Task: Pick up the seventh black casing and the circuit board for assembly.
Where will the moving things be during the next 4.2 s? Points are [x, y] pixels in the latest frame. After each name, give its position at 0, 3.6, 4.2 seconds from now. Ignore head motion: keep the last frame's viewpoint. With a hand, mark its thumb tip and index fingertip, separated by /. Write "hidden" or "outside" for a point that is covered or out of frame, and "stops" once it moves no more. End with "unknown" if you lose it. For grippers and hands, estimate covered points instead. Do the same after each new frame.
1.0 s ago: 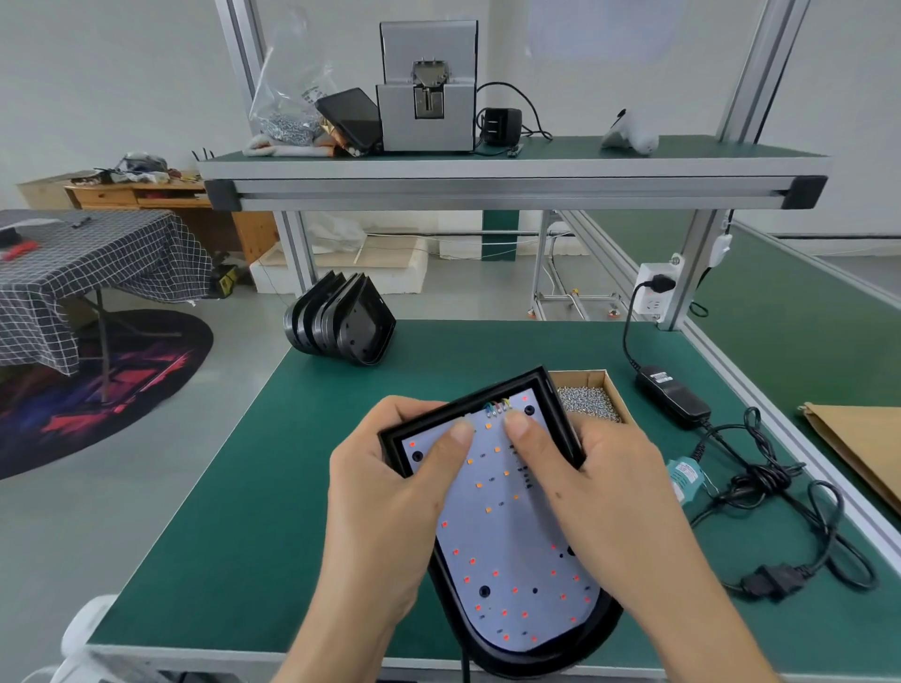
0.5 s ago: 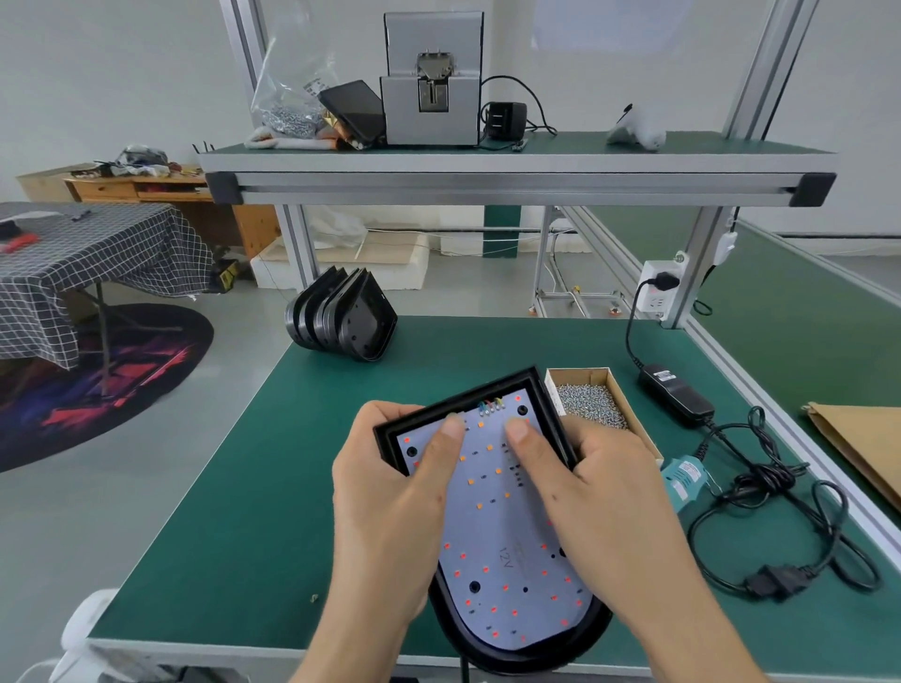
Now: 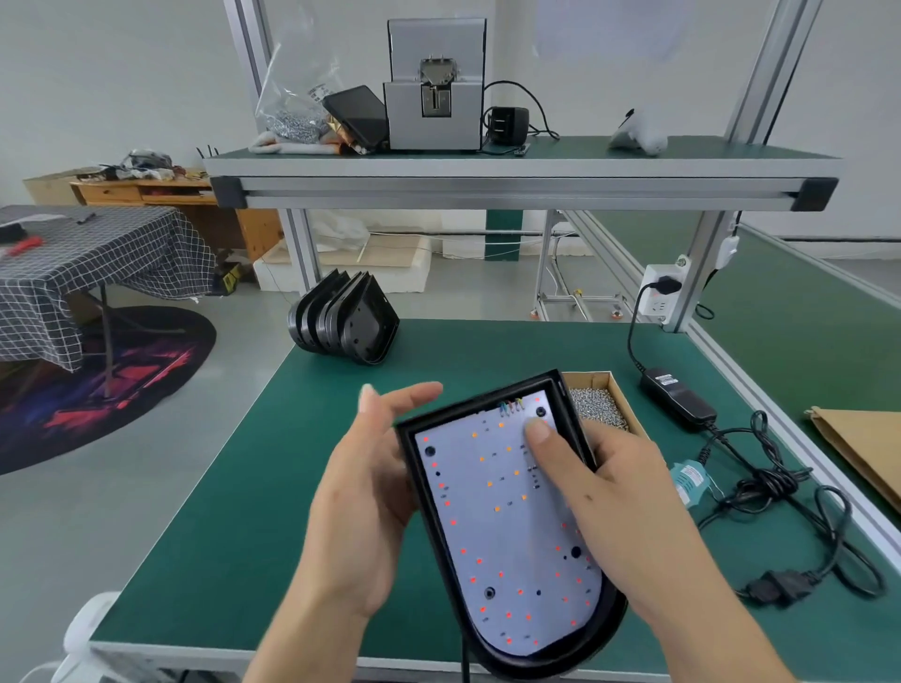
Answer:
black casing with LED circuit board: [510, 524] [531, 546] [545, 529]
left hand: [392, 384]/[445, 396] [496, 466]/[517, 465] [444, 418]/[470, 371]
right hand: [532, 418]/[588, 481] [550, 446]/[550, 505] [573, 466]/[523, 449]

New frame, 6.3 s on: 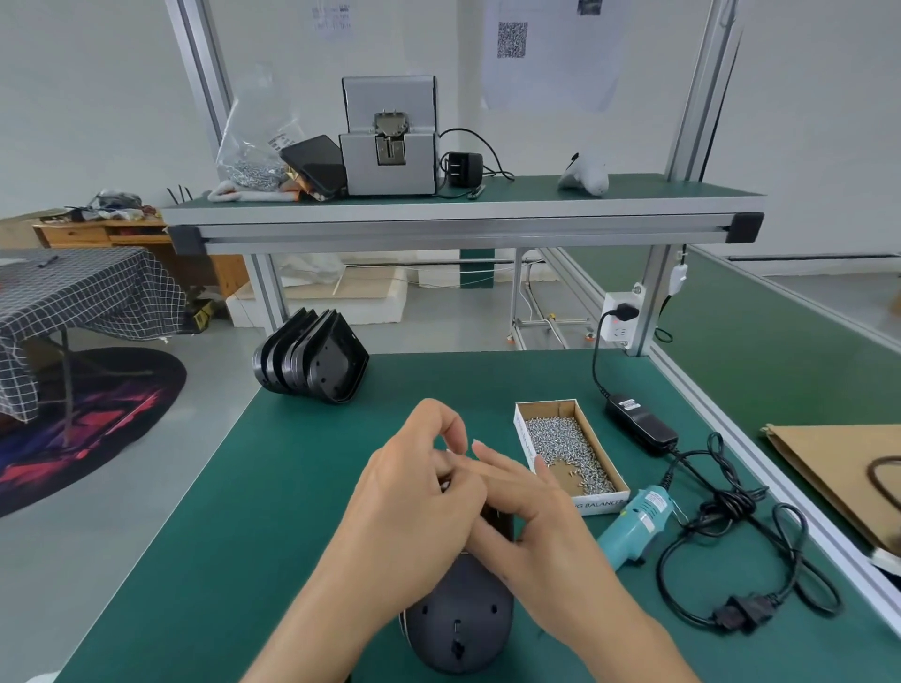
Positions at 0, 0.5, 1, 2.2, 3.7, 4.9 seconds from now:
black casing with LED circuit board: [459, 591] [467, 594] [470, 591] [470, 595] [457, 577] [484, 502]
left hand: [455, 475]/[467, 459] [459, 461]/[471, 450] [455, 455]/[470, 450] [460, 452]/[467, 451] [431, 418]/[436, 407] [435, 424]/[456, 461]
right hand: [454, 509]/[428, 475] [459, 518]/[436, 496] [464, 523]/[441, 502] [463, 533]/[454, 513] [466, 546]/[472, 511] [448, 529]/[501, 383]

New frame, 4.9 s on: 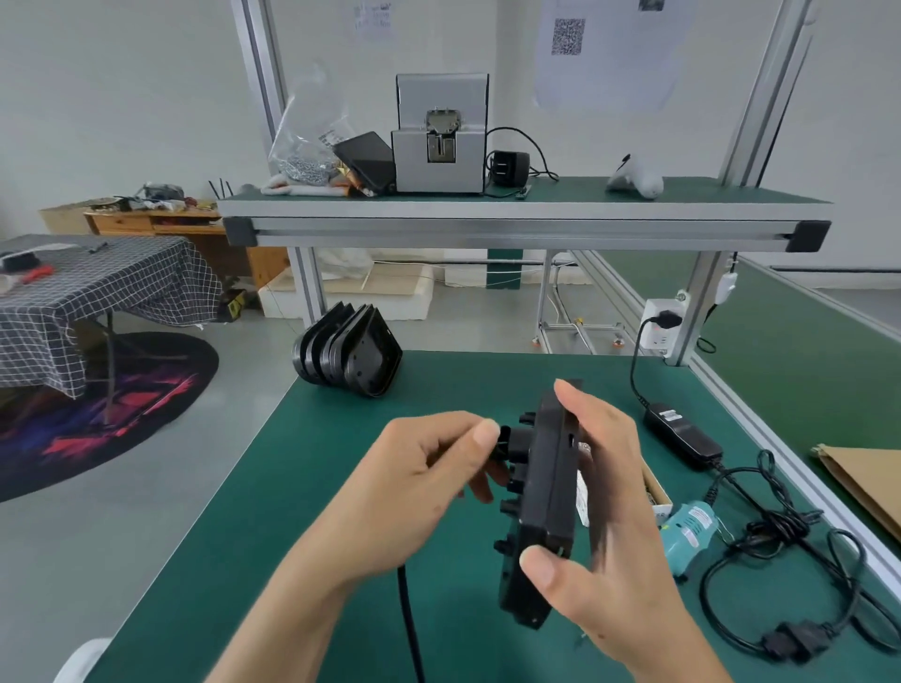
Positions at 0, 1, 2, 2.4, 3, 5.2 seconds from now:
black casing with LED circuit board: [542, 507] [549, 534] [540, 531] [548, 522] [558, 548] [581, 578]
left hand: [494, 425]/[509, 463] [509, 472]/[511, 441] [498, 467]/[507, 445] [500, 453]/[509, 435] [521, 485]/[534, 448] [524, 485]/[525, 464]
right hand: [509, 532]/[559, 387] [576, 543]/[543, 398] [530, 562]/[526, 397] [551, 574]/[559, 390] [565, 583]/[553, 400] unknown

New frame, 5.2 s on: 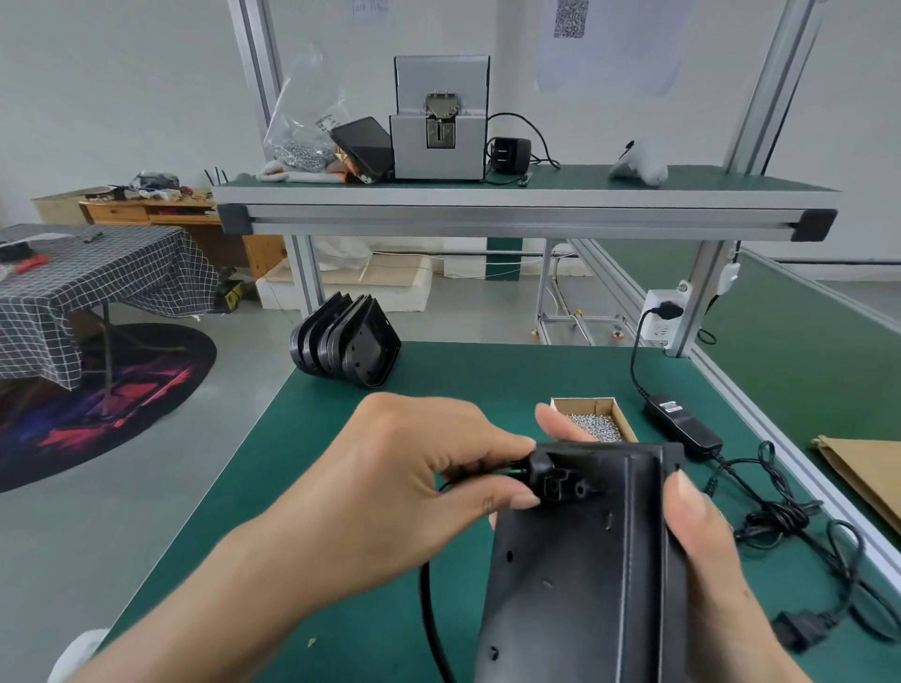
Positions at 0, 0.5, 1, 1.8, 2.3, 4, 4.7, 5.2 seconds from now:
black casing with LED circuit board: [584, 570] [575, 584] [554, 564] [525, 556] [530, 564] [490, 552] [497, 479] [491, 534]
left hand: [526, 476]/[527, 455] [523, 495]/[523, 476] [485, 491]/[484, 485] [501, 474]/[486, 505] [513, 483]/[494, 511] [376, 420]/[438, 442] [478, 530]/[485, 495] [463, 522]/[469, 538]

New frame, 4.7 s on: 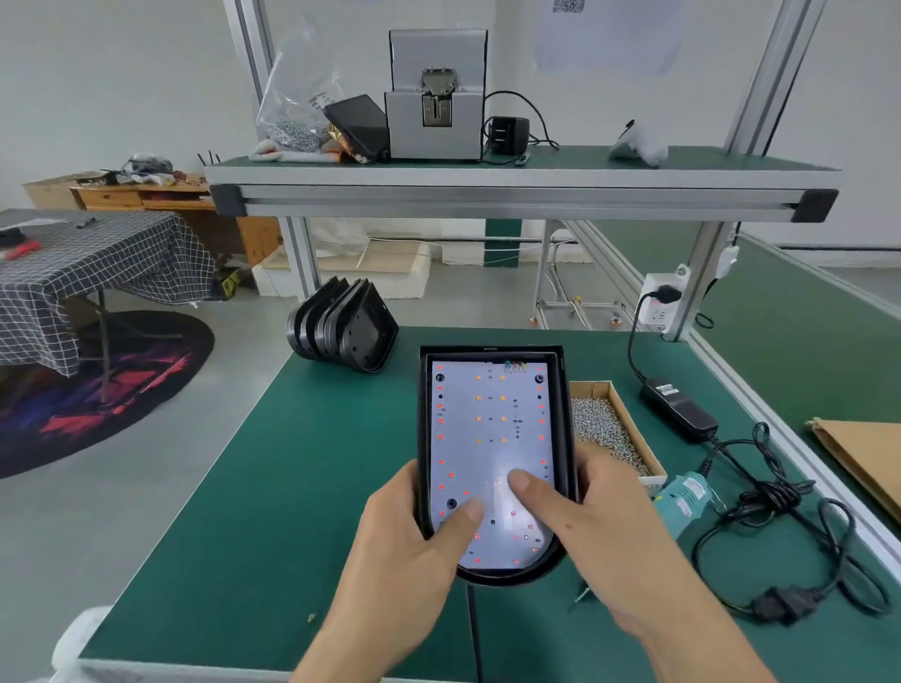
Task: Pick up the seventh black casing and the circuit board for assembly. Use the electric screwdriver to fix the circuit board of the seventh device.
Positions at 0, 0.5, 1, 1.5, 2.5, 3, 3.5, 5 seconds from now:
black casing with LED circuit board: [493, 458] [487, 512] [498, 500] [507, 498] [522, 501] stops
teal electric screwdriver: [677, 507] [677, 507] [677, 507] [670, 518] [745, 507] [748, 493] [751, 499] [781, 476]
left hand: [474, 507]/[481, 473] [459, 501]/[466, 516] [469, 491]/[482, 499] [477, 476]/[456, 509] [596, 424]/[599, 430] [593, 443]/[587, 440] [597, 424]/[605, 429] [521, 500]/[531, 542]
right hand: [513, 476]/[503, 454] [506, 526]/[499, 514] [662, 488]/[674, 557] [633, 519]/[650, 556] [703, 492]/[667, 478] [694, 488]/[661, 473] [717, 492]/[671, 473] [728, 415]/[703, 414]

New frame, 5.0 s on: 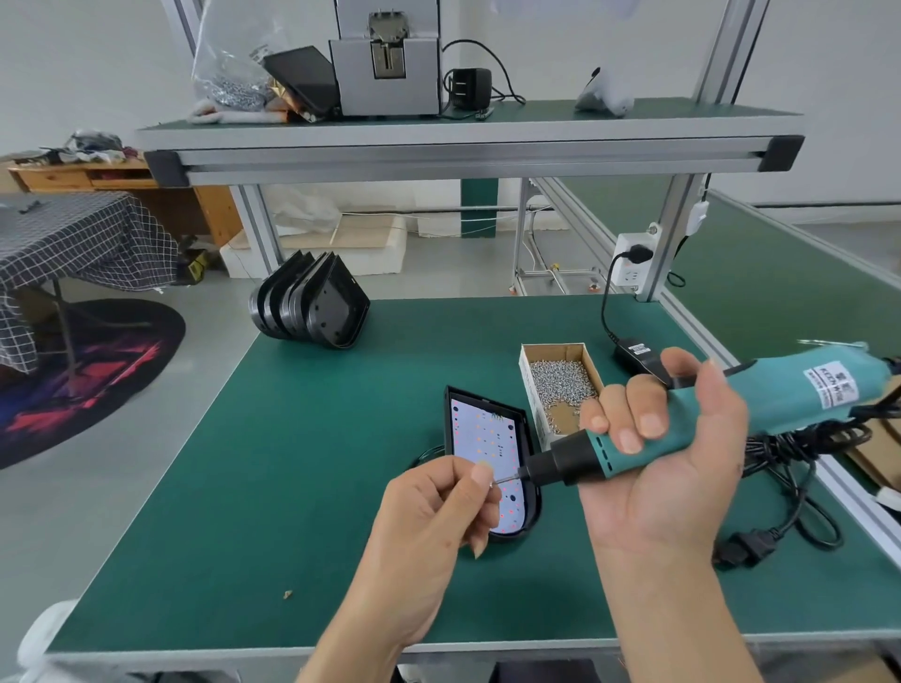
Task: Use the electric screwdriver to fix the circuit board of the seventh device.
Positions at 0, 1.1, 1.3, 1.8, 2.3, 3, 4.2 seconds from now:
teal electric screwdriver: [718, 414] [693, 430] [653, 427] [613, 429] [609, 429] [593, 422] [588, 425]
small silver screw: [494, 483] [513, 486] [504, 496] [488, 504] stops
left hand: [488, 464]/[499, 505] [454, 443]/[440, 463] [478, 479]/[456, 489] [468, 496]/[462, 504] stops
right hand: [690, 366]/[665, 366] [663, 389]/[646, 388] [610, 391]/[605, 399] [566, 402]/[564, 411] [564, 403]/[563, 414] [536, 406]/[540, 415] [527, 411]/[529, 422]

